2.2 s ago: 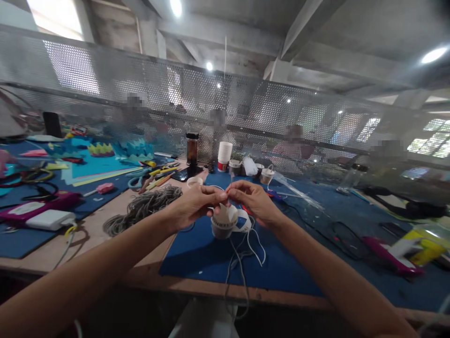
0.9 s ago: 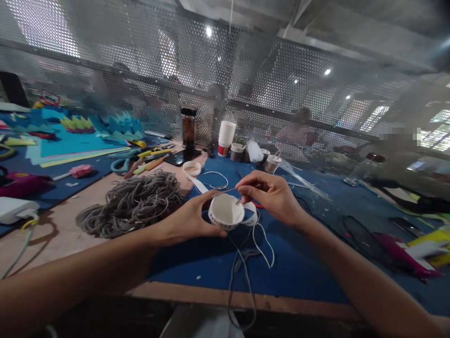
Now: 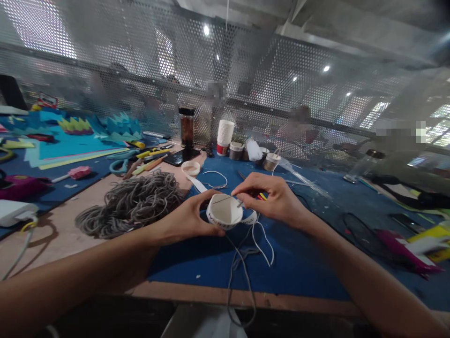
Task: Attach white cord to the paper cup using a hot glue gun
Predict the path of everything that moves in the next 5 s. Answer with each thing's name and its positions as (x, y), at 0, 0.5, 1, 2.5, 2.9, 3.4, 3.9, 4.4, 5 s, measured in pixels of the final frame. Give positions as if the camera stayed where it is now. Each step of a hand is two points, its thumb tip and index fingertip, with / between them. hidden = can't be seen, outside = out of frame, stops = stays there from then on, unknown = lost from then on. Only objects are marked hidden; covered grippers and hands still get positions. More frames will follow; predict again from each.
white paper cup with lettered rim: (224, 213) (226, 216) (225, 216) (223, 209) (235, 213) (236, 215) (231, 206) (240, 192) (232, 196)
short piece of cord: (225, 198) (225, 206) (222, 206) (219, 192) (235, 192) (237, 188) (232, 177) (246, 163) (240, 175)
blue hot glue gun: (276, 181) (276, 181) (276, 181) (276, 181) (280, 184) (287, 174) (297, 164) (299, 167) (291, 182)
left hand: (227, 235)/(230, 202) (228, 238)/(231, 204) (227, 238)/(231, 203) (227, 230)/(226, 193) (239, 238)/(237, 195) (238, 235)/(238, 198) (225, 205)/(239, 195) (240, 201)/(244, 180) (237, 210)/(239, 186)
right hand: (241, 198)/(234, 197) (240, 206)/(233, 205) (238, 206)/(230, 204) (292, 181)/(290, 181) (283, 185)/(286, 189) (293, 176)/(291, 187) (304, 171)/(300, 171) (302, 177)/(297, 181) (286, 190)/(292, 206)

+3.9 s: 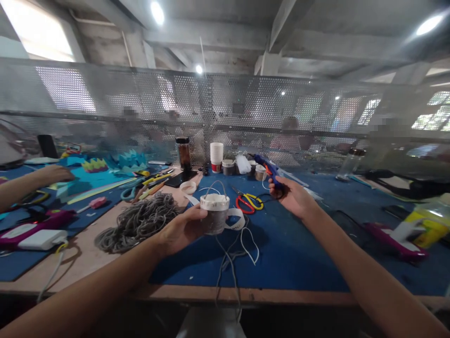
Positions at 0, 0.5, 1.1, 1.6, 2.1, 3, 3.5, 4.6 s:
white paper cup with lettered rim: (214, 213) (221, 201) (217, 206) (217, 207) (217, 207) (221, 210) hidden (220, 208)
short piece of cord: (213, 190) (224, 177) (222, 188) (218, 190) (219, 190) (227, 190) hidden (227, 191)
blue hot glue gun: (269, 172) (269, 175) (264, 188) (264, 190) (264, 190) (262, 206) (264, 204) (264, 200)
left hand: (207, 213)/(222, 204) (219, 208)/(226, 191) (219, 216)/(224, 197) (216, 220)/(225, 196) (216, 219)/(225, 199) (220, 222)/(229, 204) unknown
right hand: (276, 178)/(274, 178) (271, 183)/(270, 187) (260, 195)/(267, 208) (257, 198)/(272, 216) (257, 198)/(272, 217) (254, 213)/(256, 211) (256, 211)/(257, 208) (256, 208)/(259, 206)

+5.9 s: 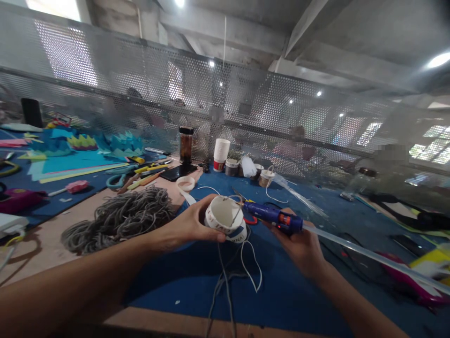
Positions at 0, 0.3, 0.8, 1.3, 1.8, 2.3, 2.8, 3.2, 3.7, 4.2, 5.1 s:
blue hot glue gun: (277, 218) (278, 218) (277, 217) (277, 217) (279, 204) (274, 204) (275, 205) (277, 211) (273, 215) (272, 218) (271, 218)
right hand: (270, 225)/(270, 221) (270, 225)/(270, 222) (269, 224)/(271, 222) (270, 225)/(270, 222) (270, 213)/(281, 241) (267, 214)/(278, 241) (268, 214)/(279, 244) (266, 220)/(271, 236) (268, 224)/(266, 217) (266, 226)/(266, 221) (265, 226)/(263, 219)

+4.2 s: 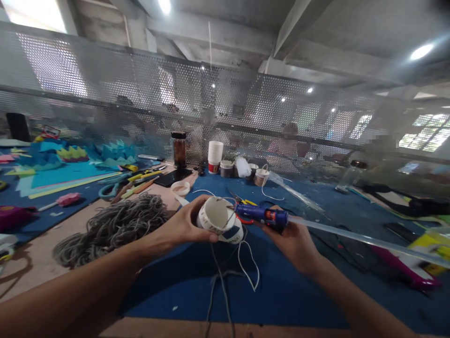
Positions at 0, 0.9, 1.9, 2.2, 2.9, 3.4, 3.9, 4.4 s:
white paper cup with lettered rim: (217, 217) (215, 214) (212, 208) (212, 208) (212, 212) (214, 219) stops
short piece of cord: (232, 201) (229, 198) (226, 192) (221, 187) (220, 195) (218, 203) stops
blue hot glue gun: (265, 216) (264, 216) (264, 212) (269, 200) (269, 199) (263, 202) (257, 205) (257, 206)
left hand: (219, 240)/(222, 205) (216, 235)/(221, 204) (217, 229)/(216, 196) (218, 225)/(219, 200) (217, 237)/(219, 203) (218, 246)/(223, 207) stops
right hand: (260, 225)/(260, 220) (258, 224)/(256, 218) (257, 222)/(258, 229) (263, 211)/(277, 237) (264, 210)/(277, 232) (260, 210)/(270, 229) (257, 212)/(256, 228) (254, 215)/(256, 231)

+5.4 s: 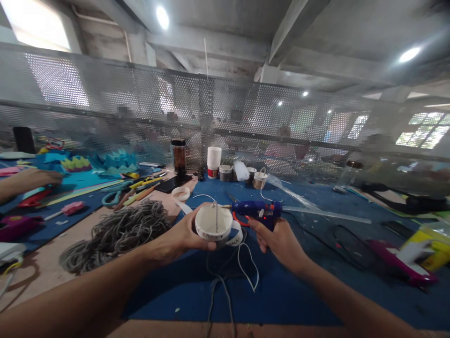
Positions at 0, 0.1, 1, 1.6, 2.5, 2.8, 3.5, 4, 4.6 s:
right hand: (251, 220)/(264, 249) (251, 220)/(264, 250) (251, 221)/(265, 249) (250, 224)/(265, 250) (252, 215)/(251, 230) (250, 217)/(250, 232) (249, 219)/(258, 241) (249, 222)/(261, 244) (252, 220)/(263, 243)

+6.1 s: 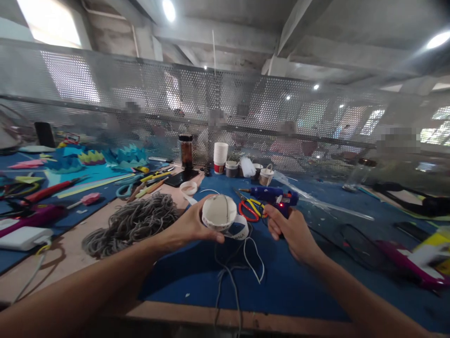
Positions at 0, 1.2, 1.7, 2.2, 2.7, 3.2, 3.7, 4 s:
white paper cup with lettered rim: (219, 214) (220, 217) (218, 216) (215, 203) (222, 191) (233, 172) (235, 172) (237, 173)
short piece of cord: (226, 200) (229, 208) (230, 210) (224, 189) (230, 179) hidden hidden hidden
blue hot glue gun: (275, 197) (276, 197) (274, 197) (277, 192) (286, 191) (299, 194) (295, 194) (292, 195)
left hand: (225, 242)/(226, 202) (228, 243)/(224, 200) (229, 238)/(221, 200) (224, 219)/(219, 194) (229, 205)/(224, 184) (240, 180)/(234, 168) stops
right hand: (267, 205)/(277, 227) (267, 205)/(279, 228) (267, 205)/(266, 217) (272, 200)/(280, 215) (288, 190)/(285, 208) (301, 195)/(296, 209) (294, 205)/(291, 208) (289, 208)/(289, 209)

